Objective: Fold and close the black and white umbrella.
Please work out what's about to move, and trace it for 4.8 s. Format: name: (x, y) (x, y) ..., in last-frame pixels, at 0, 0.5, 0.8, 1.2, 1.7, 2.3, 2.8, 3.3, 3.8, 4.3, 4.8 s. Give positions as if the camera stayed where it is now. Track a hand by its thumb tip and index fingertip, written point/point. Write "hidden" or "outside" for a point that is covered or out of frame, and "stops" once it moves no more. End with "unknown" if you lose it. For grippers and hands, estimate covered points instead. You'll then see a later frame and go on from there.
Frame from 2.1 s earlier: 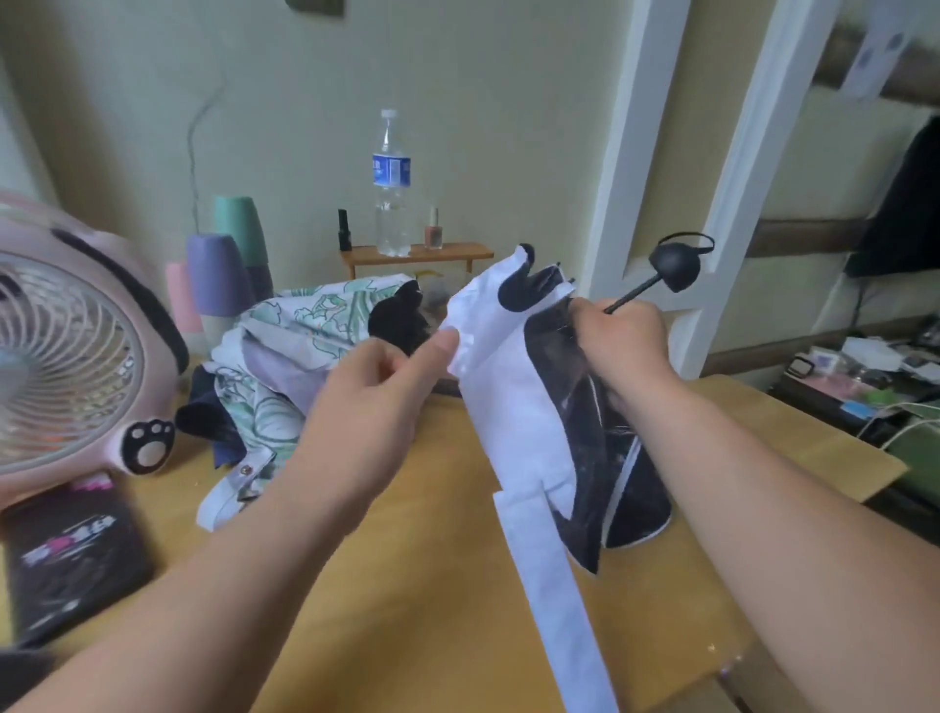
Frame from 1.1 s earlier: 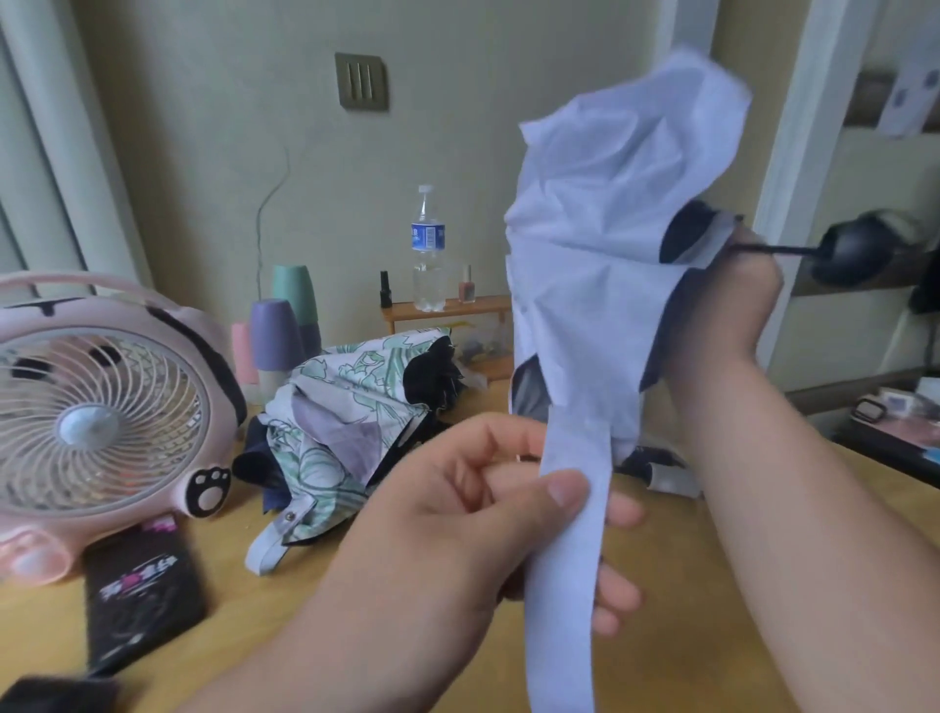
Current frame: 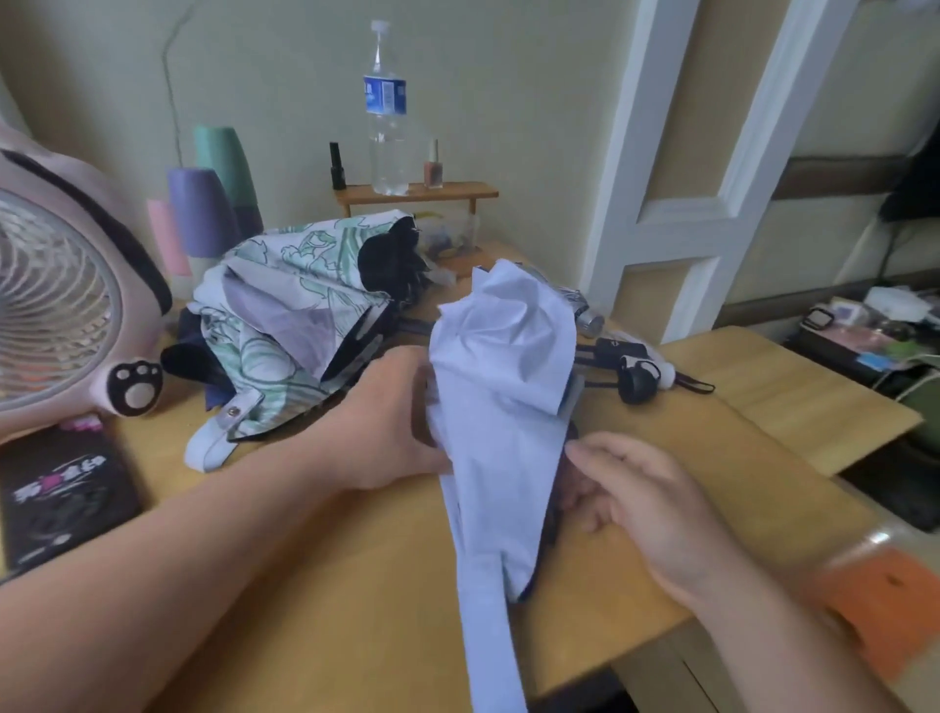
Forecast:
black and white folding umbrella: (502, 394) (520, 375) (520, 381) (513, 389) (522, 380) (536, 383) (542, 400) (511, 404) (499, 391) (444, 375) (450, 379)
left hand: (463, 462)/(447, 370) (474, 371)/(472, 368) (443, 395)/(451, 347) (449, 387)/(455, 358) (464, 406)/(450, 323) (513, 409)/(487, 270) (492, 423)/(483, 317) (444, 390)/(454, 382) (434, 357)/(431, 348) (406, 337)/(424, 342) (413, 349)/(425, 364)
right hand: (560, 451)/(551, 472) (552, 386)/(546, 367) (568, 403)/(548, 410) (583, 411)/(535, 405) (582, 427)/(556, 368) (532, 479)/(624, 353) (656, 435)/(637, 363) (563, 437)/(553, 375) (552, 407)/(548, 376) (522, 398)/(516, 316) (537, 389)/(538, 331)

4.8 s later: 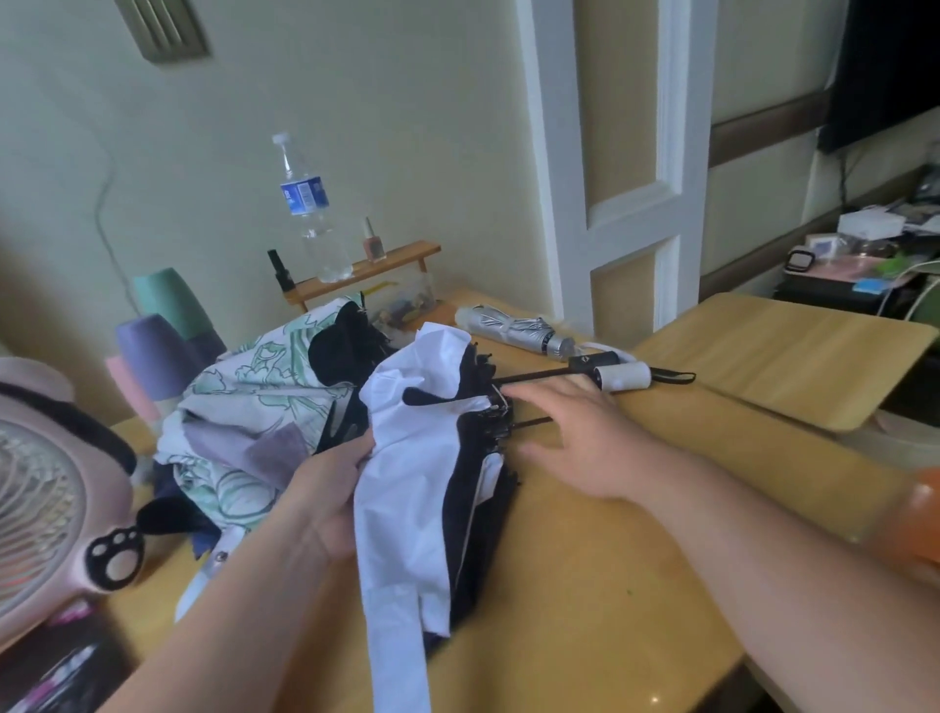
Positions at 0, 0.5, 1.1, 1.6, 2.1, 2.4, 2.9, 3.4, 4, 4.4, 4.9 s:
black and white folding umbrella: (426, 456) (474, 447) (488, 442) (468, 466) (485, 453) (486, 459) (489, 478) (494, 478) (495, 475) (490, 466) (490, 460)
left hand: (382, 435)/(398, 447) (427, 426)/(448, 437) (517, 593)/(543, 562) (500, 596)/(499, 591) (471, 509)/(488, 464) (493, 551)/(498, 480) outside/(574, 633) outside/(606, 666) (506, 545)/(487, 531) (509, 525)/(493, 466) (444, 476)/(414, 435)
right hand: (515, 440)/(501, 380) (539, 419)/(517, 385) (548, 439)/(546, 424) (582, 596)/(566, 456) (583, 553)/(569, 482) (597, 571)/(591, 510) (586, 571)/(567, 548) (573, 571)/(568, 578) (584, 589)/(571, 596) (596, 637)/(585, 618) (556, 537)/(549, 513)

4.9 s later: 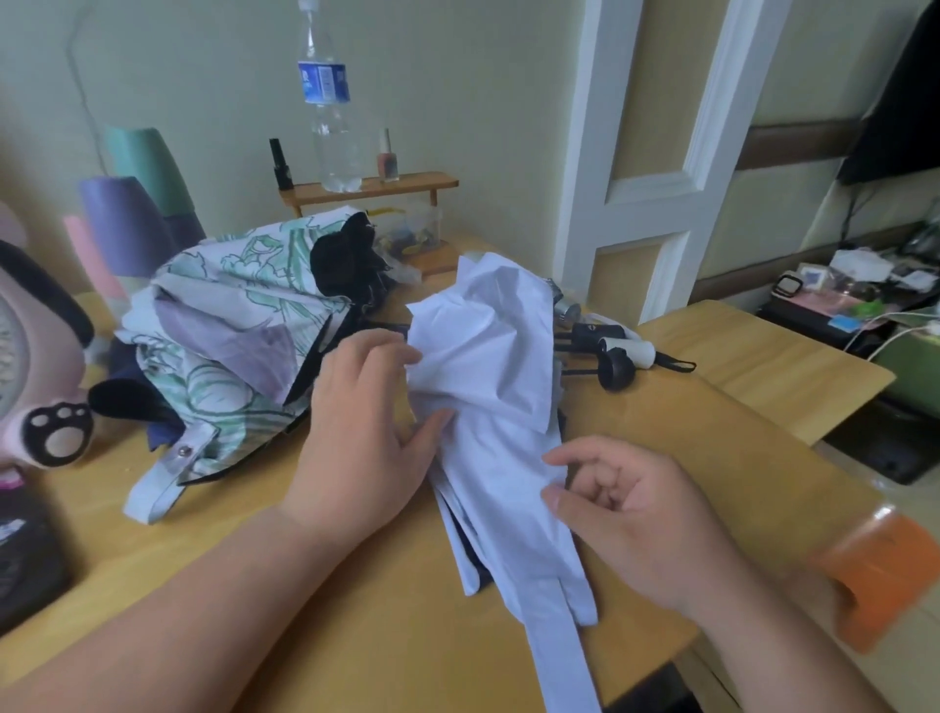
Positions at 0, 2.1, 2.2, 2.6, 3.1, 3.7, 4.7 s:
black and white folding umbrella: (492, 404) (470, 387) (481, 379) (486, 381) (477, 394) (540, 28) (484, 375)
right hand: (547, 492)/(547, 468) (508, 409)/(560, 379) (514, 402)/(555, 369) (511, 405)/(551, 354) (508, 418)/(523, 384) (621, 126)/(614, 150) (508, 431)/(495, 405)

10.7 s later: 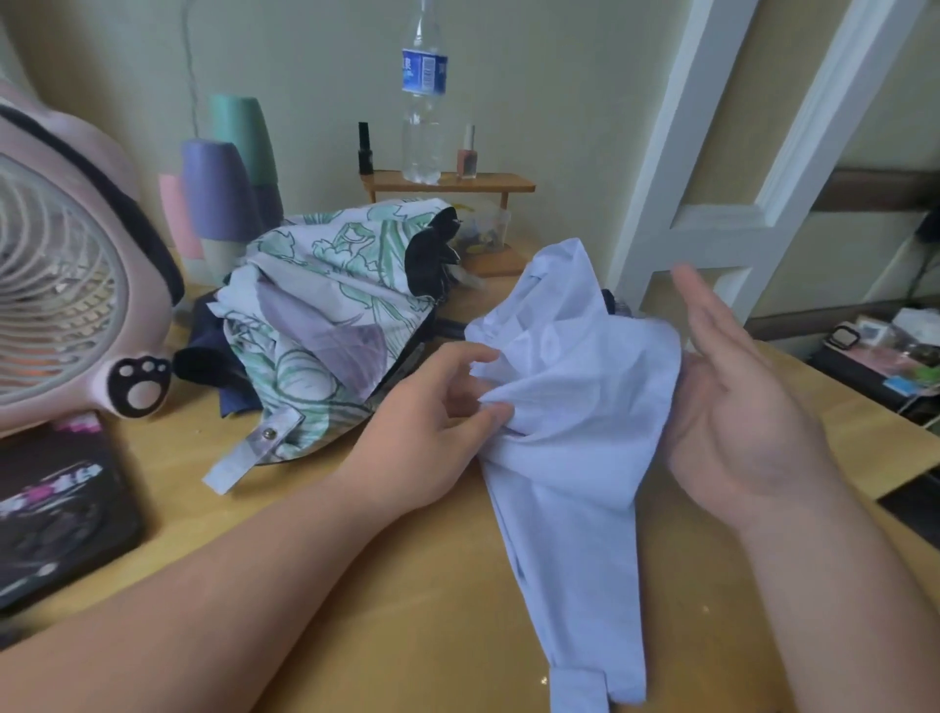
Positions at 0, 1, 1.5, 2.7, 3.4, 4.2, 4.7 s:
black and white folding umbrella: (573, 426) (584, 438) (586, 443) (571, 426) (593, 440) (576, 418) (580, 433)
left hand: (504, 407)/(502, 366) (502, 411)/(537, 382) (551, 465)/(561, 437) (489, 426)/(485, 430) (528, 419)/(552, 464) (517, 400)/(477, 383) (553, 489)/(567, 451)
right hand: (683, 311)/(665, 269) (635, 463)/(621, 411) (724, 430)/(704, 385) (730, 370)/(707, 283) (599, 639)/(588, 542) (587, 619)/(573, 589) (691, 658)/(641, 608)

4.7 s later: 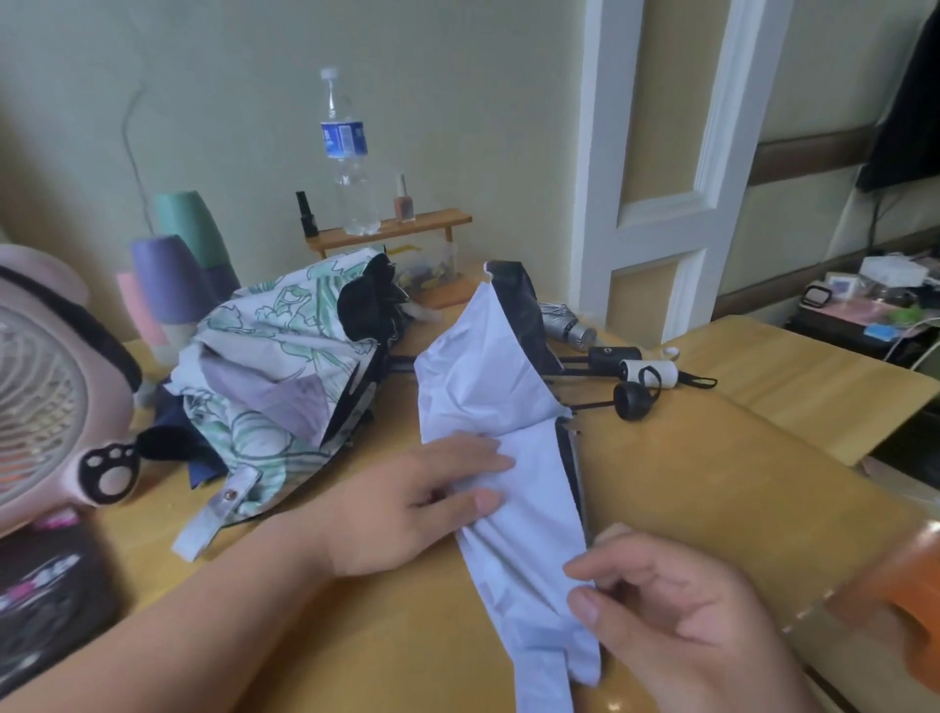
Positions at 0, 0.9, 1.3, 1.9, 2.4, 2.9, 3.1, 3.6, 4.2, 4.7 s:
black and white folding umbrella: (499, 438) (496, 443) (497, 437) (492, 441) (497, 445) (499, 447) (500, 453) (497, 457) (489, 427) (491, 421)
left hand: (494, 495)/(510, 457) (550, 614)/(566, 482) (545, 563)/(566, 482) (538, 580)/(539, 514) (545, 631)/(509, 620) (541, 611)/(510, 614) (514, 612)/(488, 677) (521, 585)/(454, 589) (563, 561)/(587, 561) (457, 421)/(432, 376)
right hand: (584, 620)/(563, 588) (570, 635)/(577, 614) (578, 569)/(587, 572) (520, 419)/(524, 421) (483, 442)/(458, 388) (467, 453)/(457, 391) (467, 457)/(456, 394) (460, 472)/(458, 394) (472, 459)/(459, 398) (509, 341)/(528, 306)

